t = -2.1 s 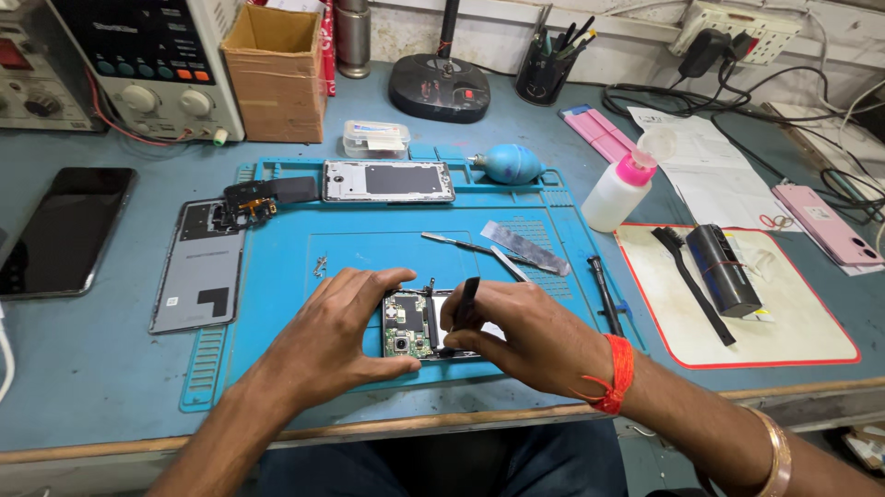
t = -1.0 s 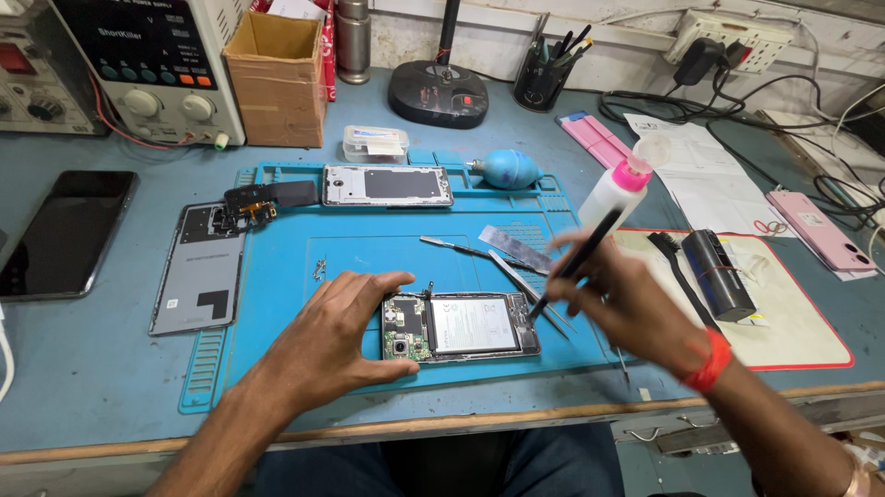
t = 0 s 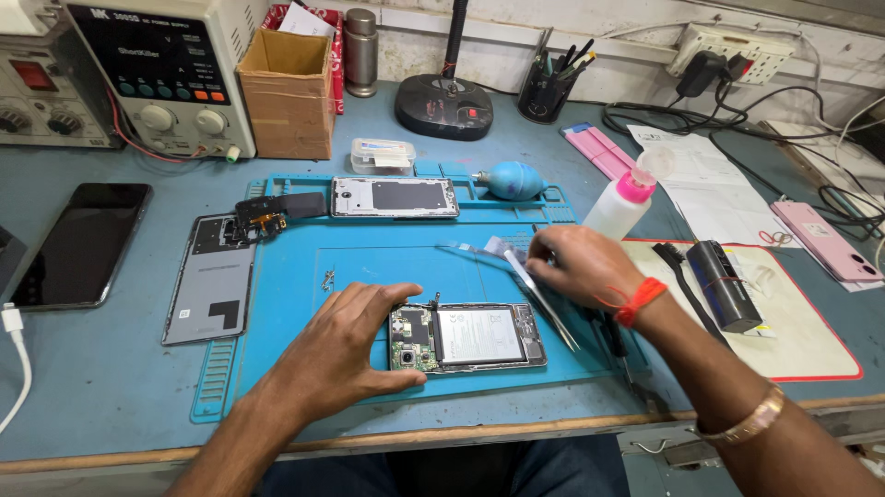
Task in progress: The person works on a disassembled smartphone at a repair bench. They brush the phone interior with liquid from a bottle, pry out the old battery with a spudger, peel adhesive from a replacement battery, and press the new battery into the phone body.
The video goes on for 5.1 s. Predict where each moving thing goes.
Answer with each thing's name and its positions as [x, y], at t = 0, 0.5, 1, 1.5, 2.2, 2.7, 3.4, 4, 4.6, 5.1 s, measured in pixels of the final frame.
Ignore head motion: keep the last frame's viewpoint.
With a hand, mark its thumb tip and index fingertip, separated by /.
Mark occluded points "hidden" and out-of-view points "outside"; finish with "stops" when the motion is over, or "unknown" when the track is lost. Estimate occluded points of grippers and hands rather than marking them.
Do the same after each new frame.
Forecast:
thin metal spudger: [495, 258] [577, 222] [579, 311] [554, 300] [540, 300] [546, 391] [533, 429] [499, 375] [494, 370] [493, 369]
left hand: [417, 391]/[420, 286] [416, 387]/[418, 285] [415, 387]/[418, 285] [416, 388]/[417, 284] [413, 384]/[413, 286] [415, 383]/[414, 288] [414, 384]/[413, 291] [415, 383]/[412, 294] [429, 384]/[418, 279] [457, 374]/[462, 307]
right hand: [531, 265]/[539, 260] [600, 201]/[599, 207] [558, 341]/[557, 328] [524, 335]/[529, 324] [515, 331]/[523, 327] [546, 395]/[533, 387] [509, 422]/[499, 396] [496, 444]/[491, 394] [488, 445]/[486, 396] [489, 440]/[485, 394]

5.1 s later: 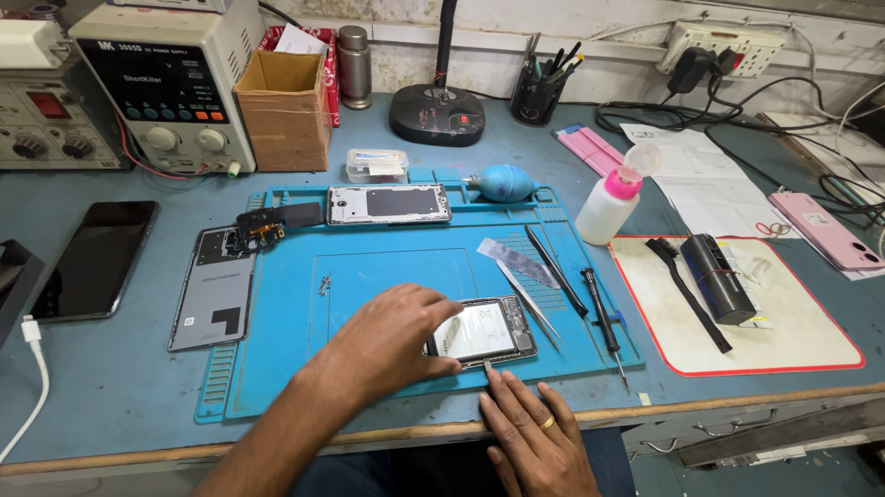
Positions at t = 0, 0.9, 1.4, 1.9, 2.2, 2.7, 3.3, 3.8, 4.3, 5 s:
left hand: [456, 374]/[459, 309] [449, 368]/[462, 306] [445, 369]/[458, 311] [447, 364]/[454, 320] [448, 356]/[456, 326] [446, 352]/[454, 325] [450, 349]/[451, 328] [452, 348]/[451, 329] [456, 344]/[453, 326] [460, 355]/[460, 310]

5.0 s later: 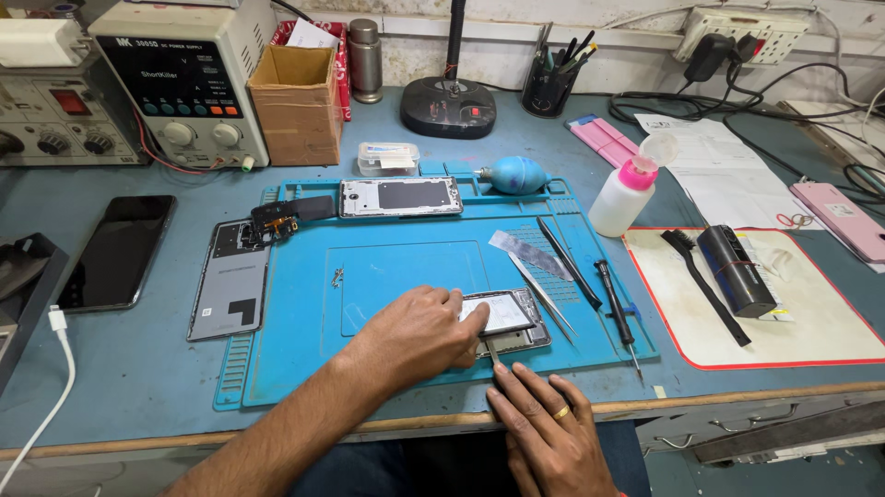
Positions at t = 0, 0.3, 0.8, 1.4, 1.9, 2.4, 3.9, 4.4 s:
thin metal spudger: [495, 356] [494, 356] [496, 354] [496, 352] [514, 356] [603, 329] [594, 253] [594, 253]
silver phone battery: [492, 313] [492, 312] [486, 290] [463, 259] [449, 244] [459, 244] [485, 267] [483, 273]
left hand: [471, 348]/[472, 303] [471, 341]/[471, 306] [465, 298]/[468, 281] [446, 256]/[443, 248] [428, 242]/[431, 231] [432, 237]/[433, 217] [444, 257]/[476, 258] [470, 283]/[487, 279]
right hand: [510, 433]/[496, 388] [508, 433]/[494, 388] [510, 444]/[493, 391] [511, 437]/[493, 391] [534, 423]/[516, 397] [566, 304]/[564, 285] [524, 289]/[521, 259] [523, 298]/[520, 268]

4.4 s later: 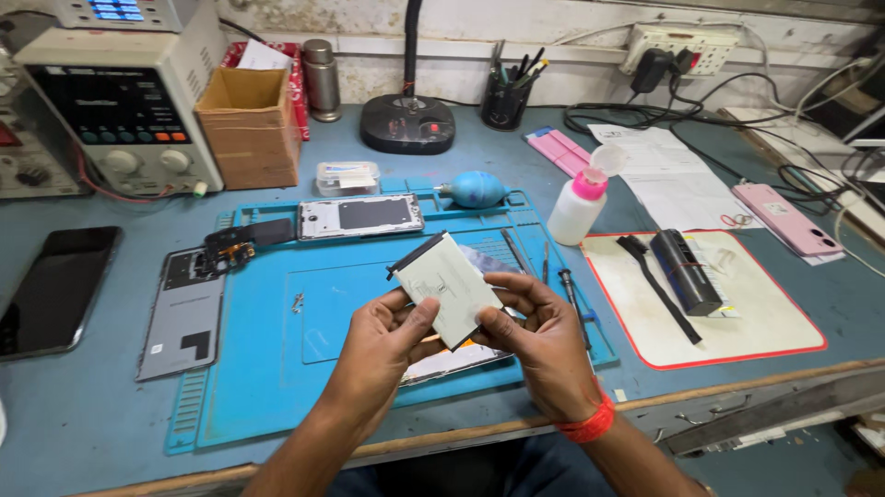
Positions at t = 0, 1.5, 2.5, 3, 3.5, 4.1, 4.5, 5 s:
silver phone battery: [448, 289] [415, 298] [427, 305] [428, 306] [428, 303] [438, 294] [459, 324] [446, 340]
white tissue wipe: hidden [502, 314] [425, 307] [417, 288] [424, 286] [502, 273] [510, 264] [510, 264]
left hand: [434, 300]/[453, 294] [365, 273]/[429, 257] [381, 283]/[437, 250] [378, 283]/[445, 263] [400, 286]/[441, 259] [437, 306]/[441, 277] [423, 292]/[407, 254] [429, 300]/[443, 295]
right hand: [488, 311]/[484, 280] [503, 304]/[506, 287] [431, 315]/[419, 301] [436, 298]/[427, 284] [444, 294]/[437, 272] [514, 285]/[506, 263] [488, 301]/[471, 298] [473, 322]/[457, 314]

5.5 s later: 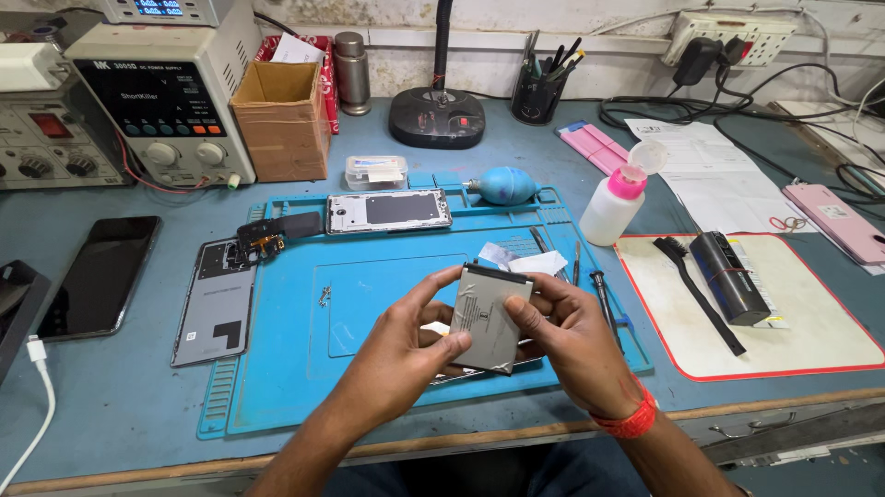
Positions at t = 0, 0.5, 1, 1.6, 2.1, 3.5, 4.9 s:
silver phone battery: [489, 319] [493, 318] [502, 306] [499, 303] [472, 306] [479, 325] [482, 313]
left hand: [473, 336]/[467, 271] [470, 345]/[468, 272] [480, 349]/[480, 285] [474, 342]/[475, 285] [440, 298]/[427, 259] [432, 284]/[457, 309] [459, 312]/[471, 299]
right hand: [515, 299]/[498, 284] [522, 296]/[500, 288] [554, 274]/[508, 281] [546, 274]/[507, 282] [499, 315]/[483, 301] [505, 356]/[505, 294] [512, 303]/[487, 298]

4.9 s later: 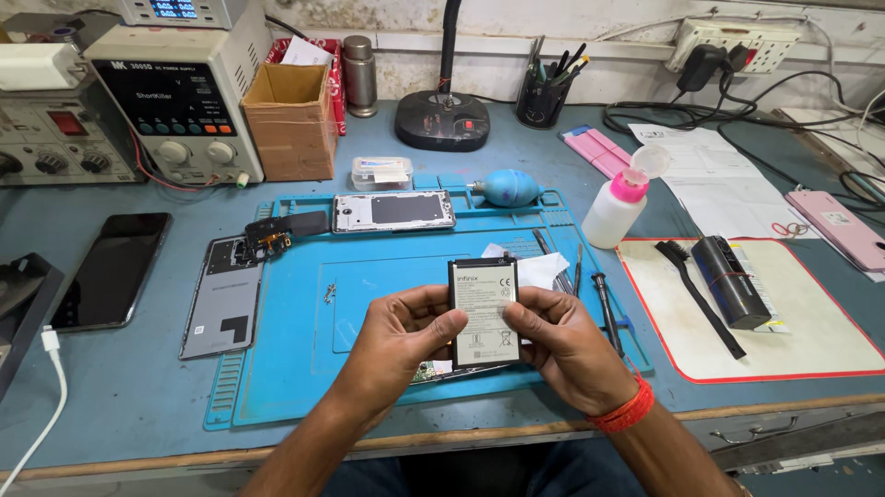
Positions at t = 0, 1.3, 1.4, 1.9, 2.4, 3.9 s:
silver phone battery: [484, 313] [481, 298] [487, 295] [498, 315] [544, 336] [655, 308]
cream mat with red border: [743, 308] [743, 308] [748, 308] [740, 307] [782, 295] [782, 295]
left hand: [462, 312]/[474, 299] [464, 316]/[469, 315] [467, 311]/[473, 312] [478, 330]/[483, 328] [520, 353]/[528, 342] [599, 419]/[594, 376]
right hand: [514, 304]/[489, 298] [586, 292]/[594, 259] [632, 293]/[642, 256] [648, 317]/[642, 285] [690, 303]/[694, 268] [662, 333]/[654, 307]

